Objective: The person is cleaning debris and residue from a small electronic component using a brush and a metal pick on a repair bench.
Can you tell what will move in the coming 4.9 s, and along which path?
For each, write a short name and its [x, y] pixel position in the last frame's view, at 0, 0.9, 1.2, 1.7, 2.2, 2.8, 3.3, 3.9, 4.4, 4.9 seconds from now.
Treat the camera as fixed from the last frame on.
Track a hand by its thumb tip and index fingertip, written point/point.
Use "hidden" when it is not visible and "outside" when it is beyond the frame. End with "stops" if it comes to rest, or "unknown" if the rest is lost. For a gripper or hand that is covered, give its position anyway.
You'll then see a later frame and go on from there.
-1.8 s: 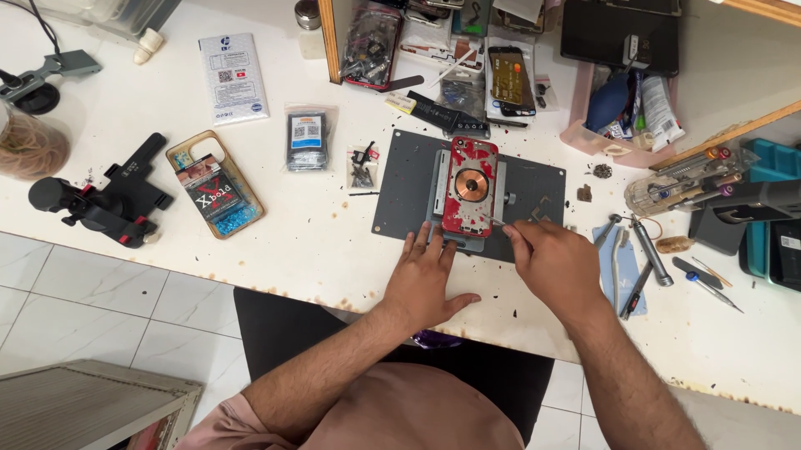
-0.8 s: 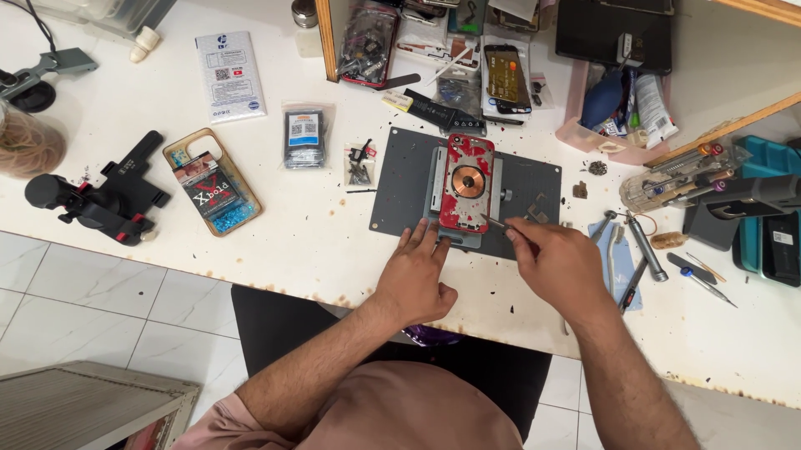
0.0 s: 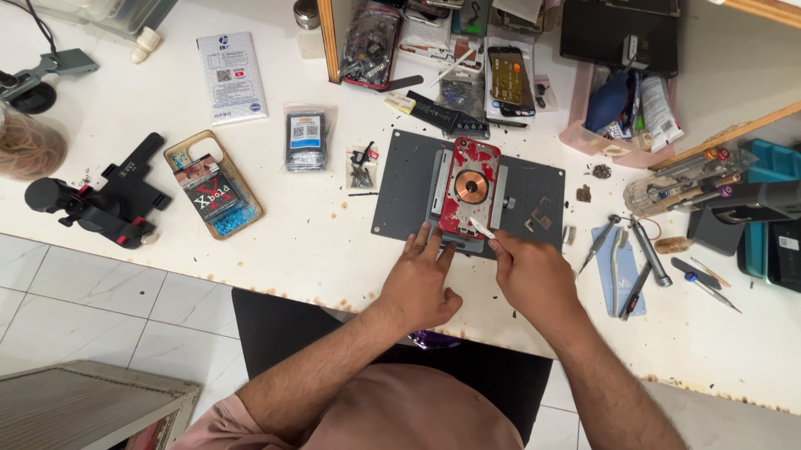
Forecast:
red phone with exposed copper coil: [471, 189] [473, 190] [483, 203] stops
grey metal phone clamp fixture: [468, 201] [469, 203] [475, 211] stops
metal scraping pick: [483, 229] [532, 186] [533, 250] [502, 260] [516, 230] [471, 217] stops
left hand: [448, 293]/[451, 245] [437, 192]/[440, 198] [469, 159]/[458, 202] [500, 150]/[482, 176] [441, 254]/[444, 264] [467, 234]/[471, 249] stops
right hand: [497, 246]/[496, 238] [514, 202]/[506, 203] [497, 242]/[497, 239] [471, 257]/[481, 254] [524, 238]/[515, 225] [502, 240]/[481, 226] [504, 245]/[482, 226] [503, 245]/[483, 228] [507, 253]/[487, 236] [502, 246]/[483, 230]

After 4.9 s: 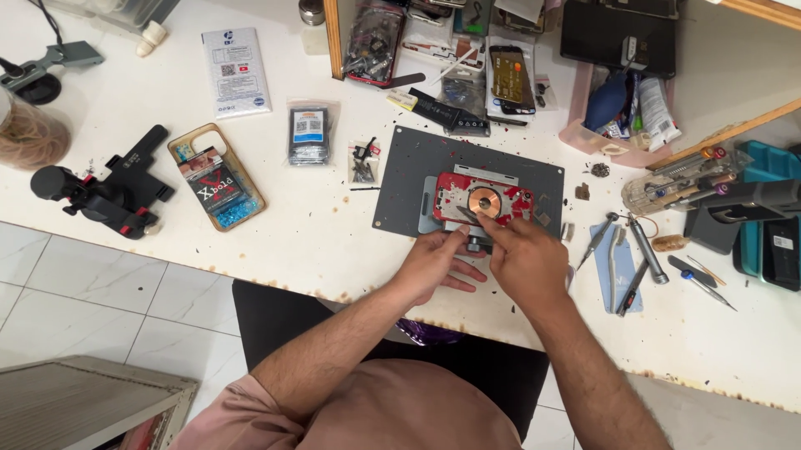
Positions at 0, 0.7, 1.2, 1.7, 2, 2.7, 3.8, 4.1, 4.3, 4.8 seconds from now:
metal scraping pick: [472, 216] [473, 218] [471, 213] [475, 199] [478, 200] [462, 212] [462, 211] [462, 209] [514, 224] [478, 245]
left hand: [468, 226]/[473, 244] [467, 228]/[469, 240] [468, 227]/[468, 237] [473, 221]/[473, 237] [471, 222]/[471, 237] [471, 222]/[471, 236] [467, 223]/[470, 236] [466, 221]/[469, 233] [463, 219]/[468, 232] [429, 209]/[430, 203]
right hand: [502, 240]/[483, 224] [503, 244]/[484, 229] [498, 236]/[483, 225] [502, 228]/[483, 209] [498, 227]/[480, 206] [491, 231]/[475, 216] [489, 233]/[472, 214] [484, 227]/[472, 213] [492, 227]/[506, 225] [467, 242]/[467, 262]

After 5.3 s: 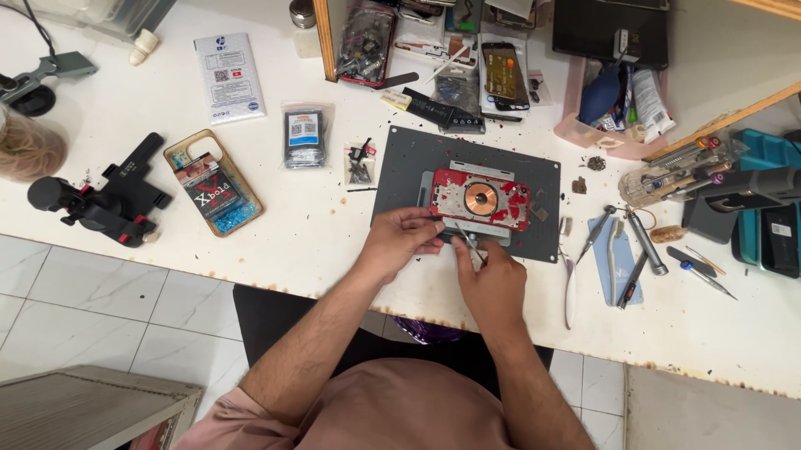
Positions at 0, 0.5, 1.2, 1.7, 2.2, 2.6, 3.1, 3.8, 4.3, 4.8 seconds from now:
left hand: [441, 229]/[432, 215] [444, 229]/[426, 197] [442, 228]/[429, 190] [441, 228]/[430, 191] [440, 226]/[429, 190] [442, 220]/[431, 188] [444, 225]/[431, 189] [443, 225]/[441, 191] stops

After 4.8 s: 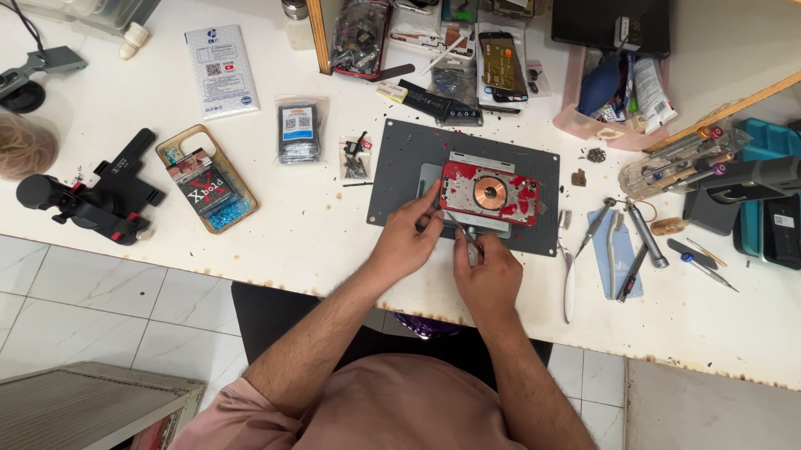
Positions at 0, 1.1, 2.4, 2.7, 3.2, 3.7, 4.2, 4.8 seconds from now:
left hand: [437, 216]/[437, 183] [440, 219]/[440, 203] [445, 217]/[444, 208] [445, 217]/[443, 207] [445, 217]/[443, 210] stops

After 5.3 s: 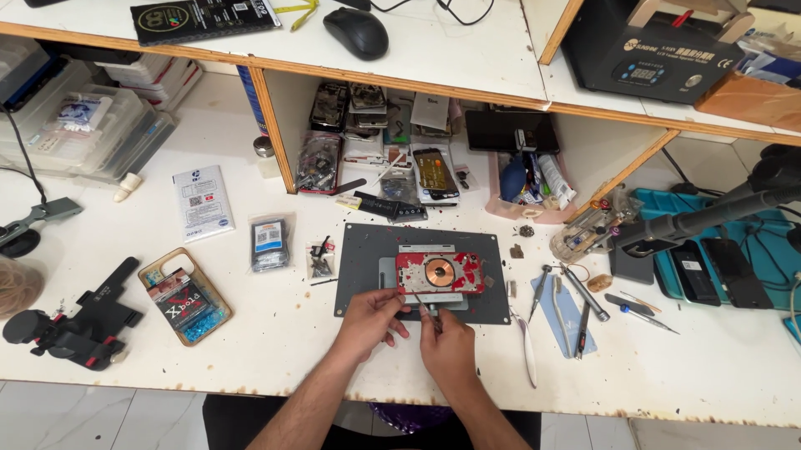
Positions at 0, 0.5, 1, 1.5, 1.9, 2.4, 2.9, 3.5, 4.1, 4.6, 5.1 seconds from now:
metal scraping pick: [433, 319] [447, 308] [455, 299] [469, 312] [438, 312] [433, 317] [434, 316] [435, 315] [504, 287] [509, 273] [507, 274]
left hand: [403, 299]/[407, 294] [402, 298]/[407, 294] [401, 296]/[399, 288] [399, 291]/[394, 284] [403, 292]/[395, 287] [403, 292]/[396, 287] [402, 293]/[398, 292] stops
right hand: [424, 314]/[430, 328] [430, 306]/[417, 320] [432, 308]/[420, 321] [436, 309]/[442, 327] [423, 315]/[429, 328] [425, 315]/[431, 321] [422, 313]/[431, 327] [426, 315]/[433, 327] [481, 291]/[487, 292] [481, 286]/[485, 291] [472, 287]/[481, 291]

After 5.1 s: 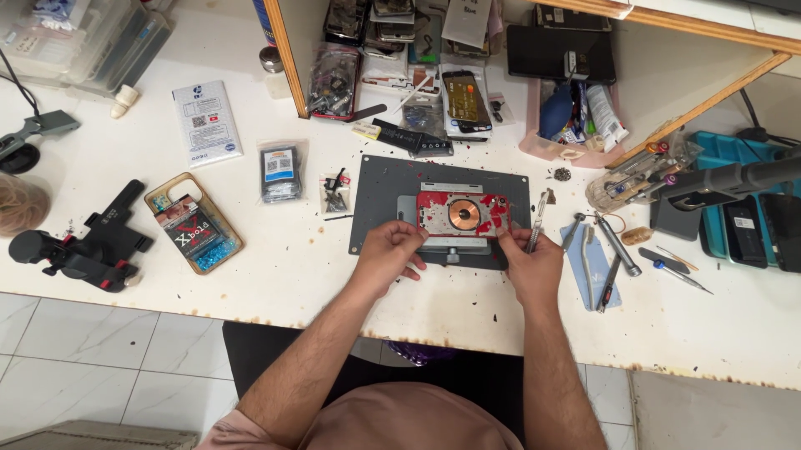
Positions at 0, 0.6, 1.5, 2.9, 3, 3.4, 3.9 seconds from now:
metal scraping pick: [538, 220] [481, 233] [442, 218] [458, 216] [459, 217] [447, 215] [442, 213]
left hand: [425, 236]/[421, 238] [432, 238]/[428, 241] [443, 235]/[443, 248] stops
right hand: [498, 232]/[506, 236] [486, 237]/[482, 221] [469, 233]/[454, 223] [474, 233]/[458, 225] [470, 234]/[457, 224] stops

